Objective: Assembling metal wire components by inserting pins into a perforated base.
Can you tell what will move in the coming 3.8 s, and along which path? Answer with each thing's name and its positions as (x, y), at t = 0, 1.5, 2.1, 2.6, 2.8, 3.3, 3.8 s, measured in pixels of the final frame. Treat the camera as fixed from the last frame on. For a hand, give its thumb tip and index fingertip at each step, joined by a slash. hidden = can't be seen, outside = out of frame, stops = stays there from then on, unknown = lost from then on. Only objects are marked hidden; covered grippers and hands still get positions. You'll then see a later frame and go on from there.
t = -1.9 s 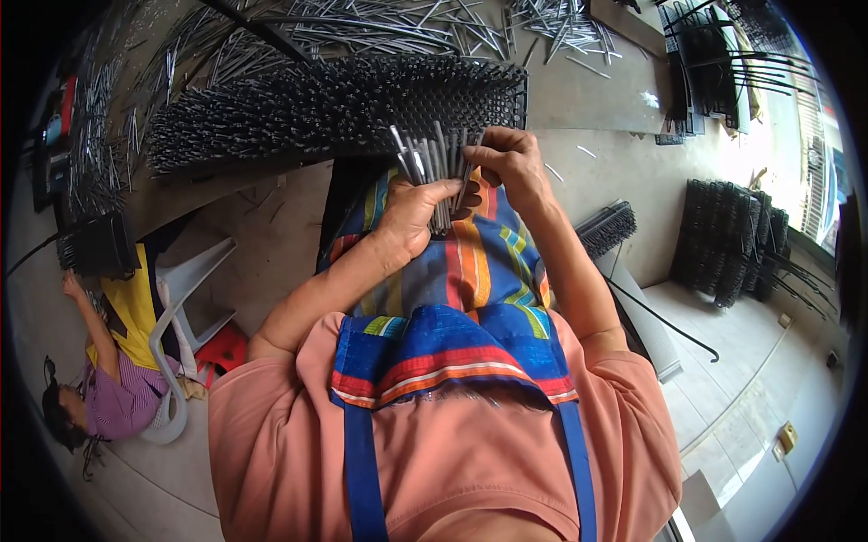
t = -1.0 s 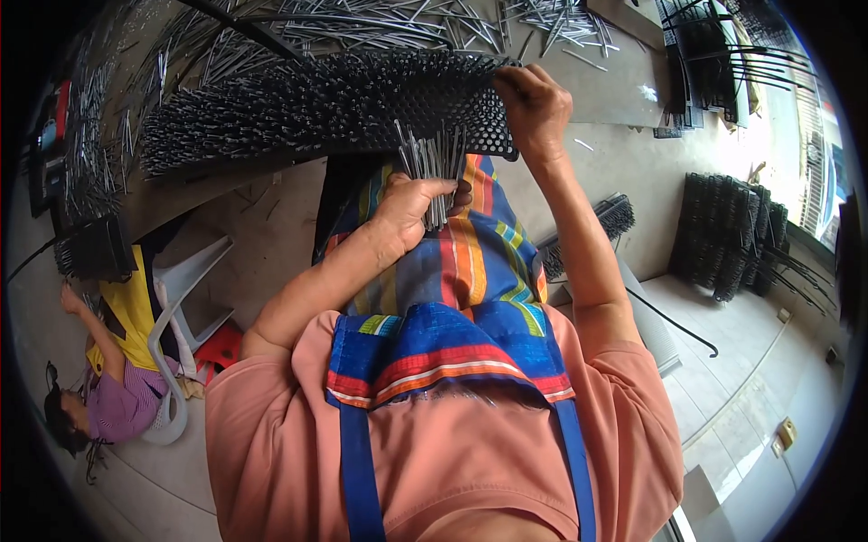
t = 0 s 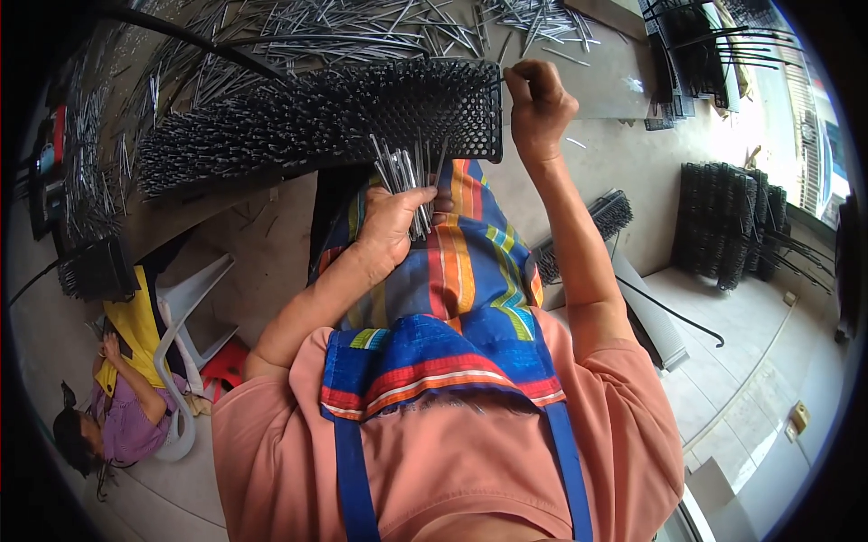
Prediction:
bundle of thin metal pins: (411, 184) (391, 185) (390, 188) (391, 187) (401, 186) stops
left hand: (435, 191)/(439, 187) (415, 190)/(415, 175) (414, 192)/(416, 177) (415, 194)/(416, 176) (429, 197)/(430, 175) (421, 188)/(423, 172) (423, 185)/(423, 168)
right hand: (512, 73)/(518, 71) (405, 89)/(407, 80) (400, 82)/(403, 72) (419, 96)/(426, 88) (425, 153)/(436, 160) (433, 83)/(435, 78) (425, 95)/(433, 87)

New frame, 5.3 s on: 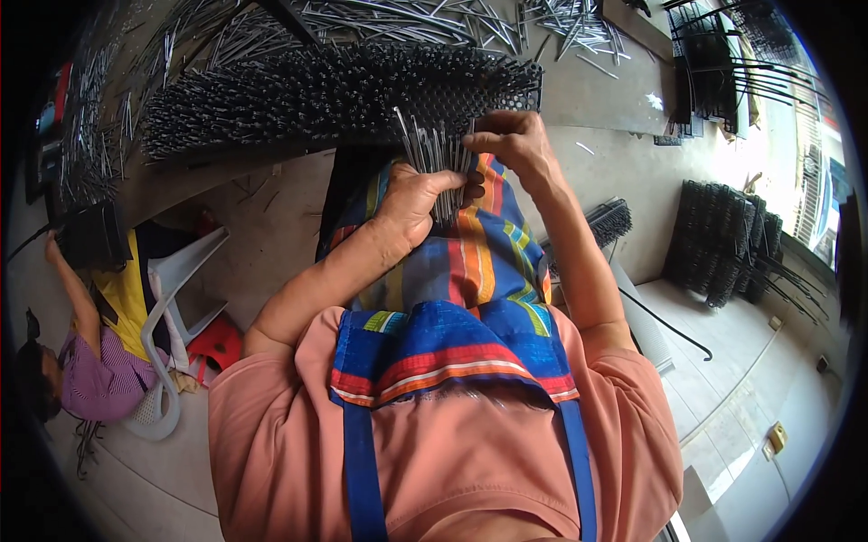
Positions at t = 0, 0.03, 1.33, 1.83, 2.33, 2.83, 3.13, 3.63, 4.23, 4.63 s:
bundle of thin metal pins: (439, 163) (442, 163) (446, 164) (446, 160) (446, 166) (447, 163) (449, 164) (444, 177) (454, 166) (458, 157)
single metal pin: hidden hidden hidden hidden hidden hidden (486, 167) (535, 89) hidden hidden
left hand: (464, 172)/(469, 158) (467, 171)/(471, 157) (466, 181)/(471, 168) (471, 174)/(476, 164) (470, 186)/(475, 165) (473, 175)/(477, 160) (480, 173)/(484, 162) (467, 197)/(473, 188) (476, 178)/(481, 171) (484, 169)/(489, 159)
right hand: (480, 122)/(484, 120) (475, 131)/(481, 132) (519, 79)/(526, 75) (512, 90)/(520, 82) (512, 55)/(515, 50) (511, 98)/(515, 89) (496, 134)/(497, 135) (548, 91)/(551, 88) (526, 85)/(528, 75) (517, 83)/(519, 77)

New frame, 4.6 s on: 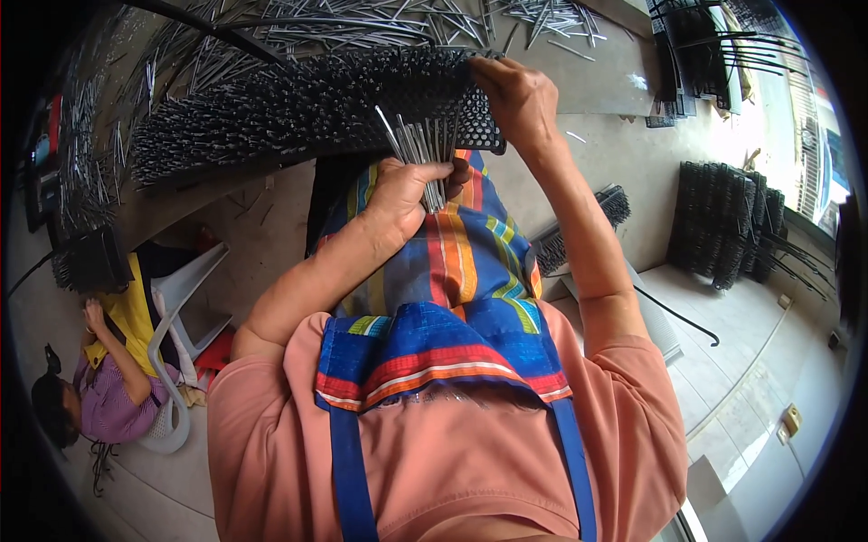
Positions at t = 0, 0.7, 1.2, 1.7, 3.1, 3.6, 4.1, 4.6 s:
bundle of thin metal pins: (426, 157) (428, 190) (411, 174) (410, 174) (401, 174) (404, 172) (408, 174) (400, 166)
left hand: (452, 167)/(457, 156) (435, 205)/(446, 198) (432, 189)/(437, 175) (431, 183)/(435, 177) (422, 183)/(428, 171) (427, 174)/(430, 168) (435, 180)/(439, 173) (417, 170)/(425, 162)
right hand: (477, 76)/(479, 70) (529, 79)/(533, 76) (514, 79)/(519, 79) (508, 81)/(513, 77) (430, 76)/(432, 70) (416, 81)/(417, 71) (430, 154)/(440, 156) (448, 77)/(454, 72)

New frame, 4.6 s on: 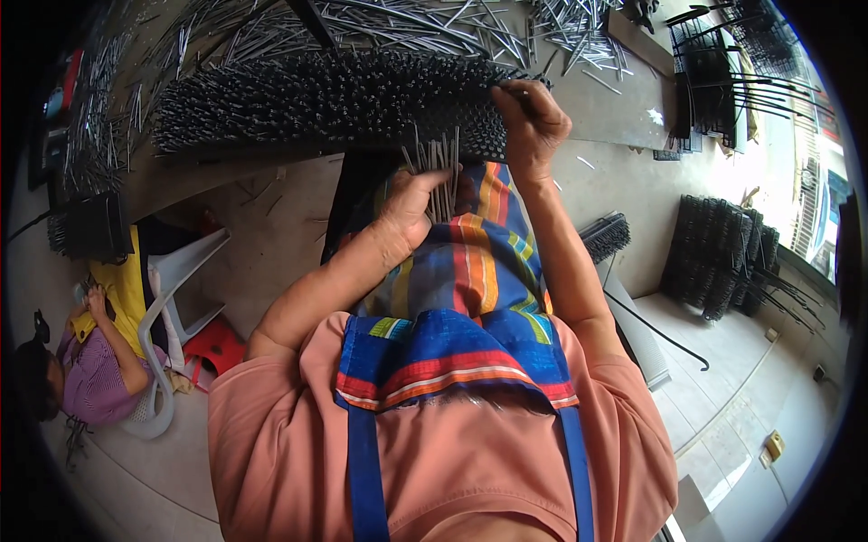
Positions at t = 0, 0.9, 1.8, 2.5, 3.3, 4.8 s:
bundle of thin metal pins: (438, 171) (440, 166) (452, 171) (453, 166) (459, 167) (462, 169)
single metal pin: hidden (490, 146) (499, 91) hidden hidden hidden
left hand: (456, 176)/(462, 170) (465, 173)/(467, 158) (474, 178)/(479, 171) (478, 173)/(482, 161) (480, 175)/(484, 162) (478, 185)/(487, 174)
right hand: (499, 92)/(506, 88) (487, 134)/(491, 140) (509, 97)/(513, 90) (506, 103)/(510, 93) (514, 107)/(515, 101) (522, 102)/(525, 92)

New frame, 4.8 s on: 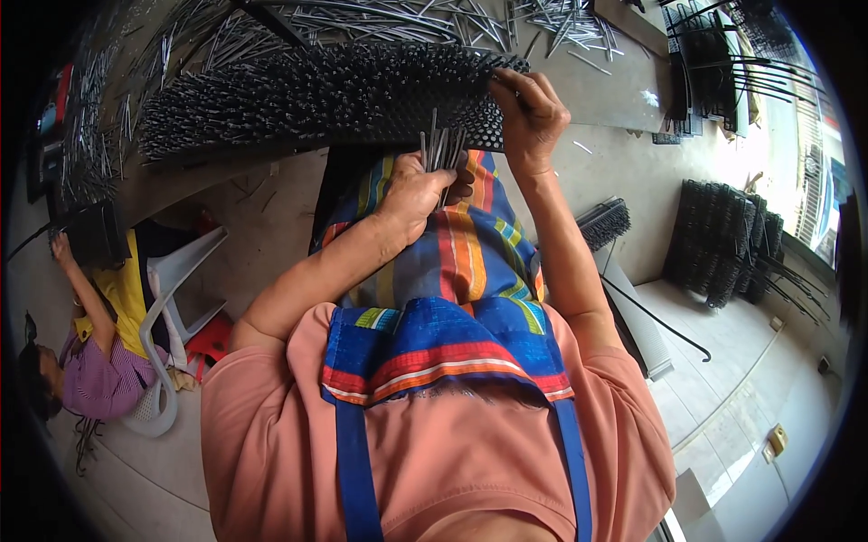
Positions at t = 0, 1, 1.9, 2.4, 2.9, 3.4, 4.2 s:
bundle of thin metal pins: (441, 159) (446, 161) (449, 162) (433, 175) (427, 170) (422, 169) (412, 168)
single metal pin: hidden hidden (485, 163) (517, 94) (519, 87) hidden hidden
single metal pin: hidden hidden hidden hidden hidden (449, 169) (451, 72)
left hand: (458, 174)/(467, 163) (459, 168)/(471, 163) (471, 168)/(481, 164) (445, 192)/(456, 184) (440, 173)/(448, 166) (440, 173)/(449, 164) (423, 172)/(428, 160)
right hand: (499, 87)/(502, 76) (535, 86)/(538, 82) (507, 135)/(509, 140) (531, 96)/(536, 90) (525, 92)/(531, 85) (456, 139)/(458, 138) (458, 78)/(454, 69)

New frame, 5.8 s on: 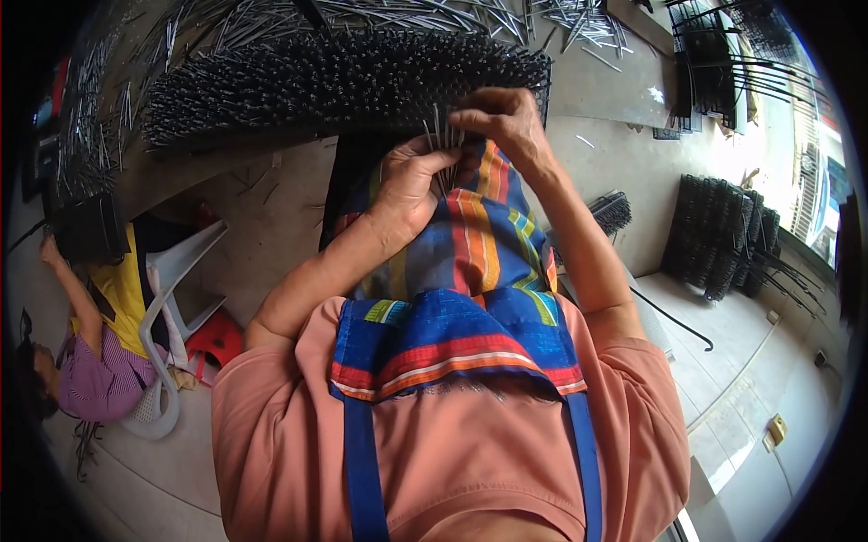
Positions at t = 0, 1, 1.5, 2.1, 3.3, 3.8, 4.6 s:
left hand: (456, 150)/(463, 136) (457, 159)/(461, 152) (447, 141)/(452, 131) (456, 146)/(467, 149) (491, 143)/(503, 139) (408, 152)/(423, 134) outside
right hand: (463, 110)/(465, 101) (475, 82)/(484, 79) (468, 66)/(477, 67) (528, 98)/(527, 104) (496, 111)/(497, 106) (514, 80)/(517, 71) (563, 24)/(562, 13)

